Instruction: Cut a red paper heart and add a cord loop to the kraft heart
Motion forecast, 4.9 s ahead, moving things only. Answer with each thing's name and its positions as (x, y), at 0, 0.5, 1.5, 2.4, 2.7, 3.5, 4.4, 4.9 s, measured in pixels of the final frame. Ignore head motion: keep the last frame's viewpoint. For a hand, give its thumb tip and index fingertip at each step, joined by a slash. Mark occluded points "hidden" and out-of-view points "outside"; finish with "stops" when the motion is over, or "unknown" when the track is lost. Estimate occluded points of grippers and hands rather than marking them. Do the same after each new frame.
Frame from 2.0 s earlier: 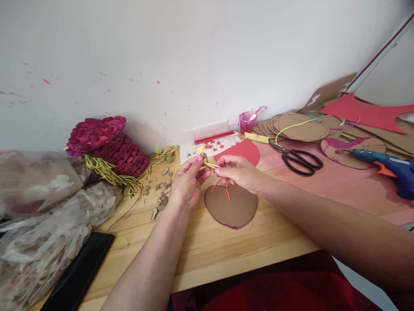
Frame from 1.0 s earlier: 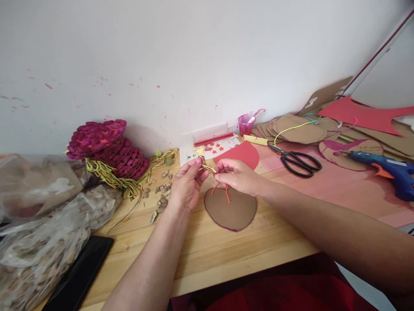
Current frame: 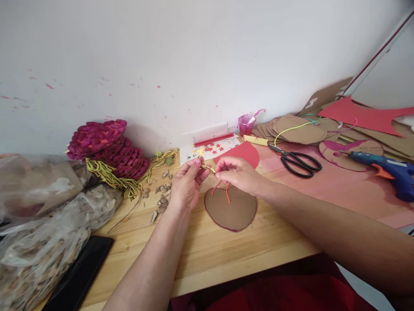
small bundle of yellow-green cord: (208, 168) (193, 163) (212, 185) (216, 182) (217, 182) (217, 183) (227, 174) (221, 182)
left hand: (202, 160)/(200, 160) (188, 157)/(187, 157) (219, 173)/(219, 177) (216, 173)/(213, 176) (217, 173)/(214, 175) (220, 172)/(218, 176) (223, 171)/(222, 174) (223, 172)/(224, 174)
right hand: (218, 176)/(219, 174) (226, 170)/(229, 170) (224, 176)/(225, 174) (228, 170)/(226, 171) (228, 168)/(225, 168) (220, 170)/(221, 168) (220, 163)/(222, 162) (217, 164)/(220, 163)

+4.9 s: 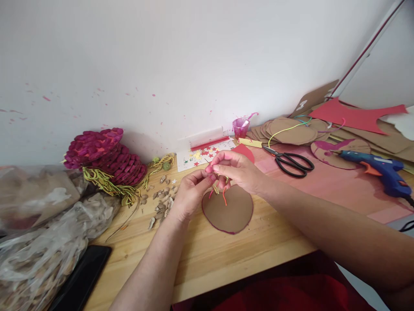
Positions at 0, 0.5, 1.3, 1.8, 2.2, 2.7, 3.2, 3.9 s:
small bundle of yellow-green cord: (216, 186) (215, 190) (220, 186) (224, 192) (226, 190) (228, 188) (228, 187) (229, 191)
left hand: (218, 175)/(219, 177) (216, 179)/(213, 177) (224, 179)/(227, 180) (228, 184)/(235, 186) (229, 187)/(237, 188) (230, 193)/(239, 192) (230, 190)/(240, 186) (234, 190)/(241, 194)
right hand: (211, 168)/(215, 167) (212, 172)/(212, 172) (218, 160)/(222, 159) (216, 161)/(220, 159) (218, 159)/(221, 158) (220, 157)/(224, 155) (220, 156)/(224, 155) (219, 163)/(221, 162)

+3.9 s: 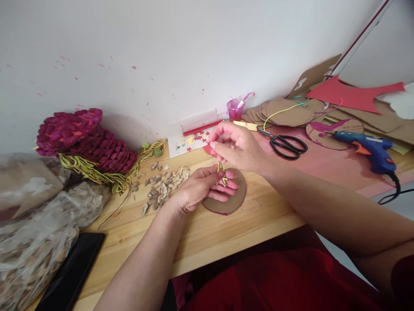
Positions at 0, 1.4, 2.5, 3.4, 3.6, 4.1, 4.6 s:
small bundle of yellow-green cord: (222, 174) (223, 174) (214, 155) (200, 165) (199, 167) (195, 160) (194, 160)
left hand: (227, 173)/(235, 177) (224, 170)/(235, 177) (209, 156)/(212, 174) (220, 161)/(215, 153) (221, 162)/(216, 155) (210, 156)/(203, 149) (209, 156)/(201, 150)
right hand: (211, 145)/(213, 143) (212, 151)/(211, 149) (219, 133)/(226, 136) (210, 143)/(215, 144) (209, 142)/(215, 144) (212, 136)/(216, 146) (207, 151)/(206, 150)

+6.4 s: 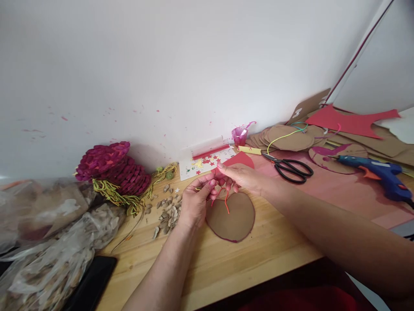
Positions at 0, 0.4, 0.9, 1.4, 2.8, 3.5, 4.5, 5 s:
small bundle of yellow-green cord: (201, 187) (204, 187) (204, 188) (205, 189) (206, 186) (211, 185) (215, 188) (214, 184)
left hand: (218, 182)/(214, 175) (221, 183)/(217, 178) (220, 183)/(217, 178) (223, 184)/(219, 180) (218, 181)/(214, 179) (204, 178)/(209, 175) (216, 180)/(216, 182) (222, 185)/(217, 184)
right hand: (216, 163)/(214, 182) (216, 171)/(219, 175) (218, 162)/(219, 176) (215, 174)/(219, 176) (213, 173)/(214, 176) (215, 168)/(217, 174) (217, 168)/(219, 172) (220, 163)/(223, 166)

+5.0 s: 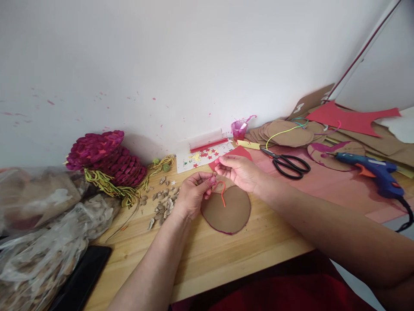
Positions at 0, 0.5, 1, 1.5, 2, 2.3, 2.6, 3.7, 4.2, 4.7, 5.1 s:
small bundle of yellow-green cord: (211, 177) (200, 171) (203, 171) (205, 173) (204, 175) (203, 176) (205, 176) (210, 175) stops
left hand: (219, 178)/(214, 177) (212, 174)/(207, 173) (211, 174)/(207, 173) (215, 175)/(213, 175) (212, 175)/(211, 174) (212, 174)/(210, 167) (214, 174)/(214, 176) (212, 173)/(210, 172) (211, 172)/(209, 173) (207, 168)/(205, 173) (218, 176)/(211, 170)
right hand: (218, 156)/(221, 159) (208, 171)/(211, 181) (211, 165)/(211, 168) (208, 166)/(206, 169) (209, 169)/(210, 175) (209, 170)/(207, 173) (209, 169)/(209, 175) (214, 172)/(215, 173) (212, 170)/(218, 175) stops

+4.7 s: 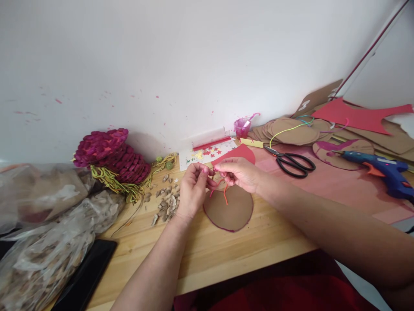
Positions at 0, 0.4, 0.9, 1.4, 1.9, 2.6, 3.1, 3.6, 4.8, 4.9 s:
small bundle of yellow-green cord: (211, 174) (212, 174) (206, 173) (206, 175) (212, 183) (216, 182) (217, 182) (217, 178) (207, 177) (208, 177)
left hand: (210, 166)/(207, 171) (220, 173)/(214, 167) (200, 163)/(197, 170) (198, 163)/(195, 169) (205, 164)/(199, 170) (219, 171)/(219, 175) (220, 175)/(218, 175) (221, 182)/(220, 179) (210, 171)/(200, 173) (210, 171)/(201, 172)
right hand: (215, 167)/(222, 173) (215, 167)/(220, 173) (214, 169)/(221, 172) (217, 161)/(220, 162) (213, 170)/(220, 171) (215, 162)/(218, 167) (215, 163)/(218, 167) (214, 167)/(217, 169) (214, 170)/(216, 175) (215, 169)/(217, 171)

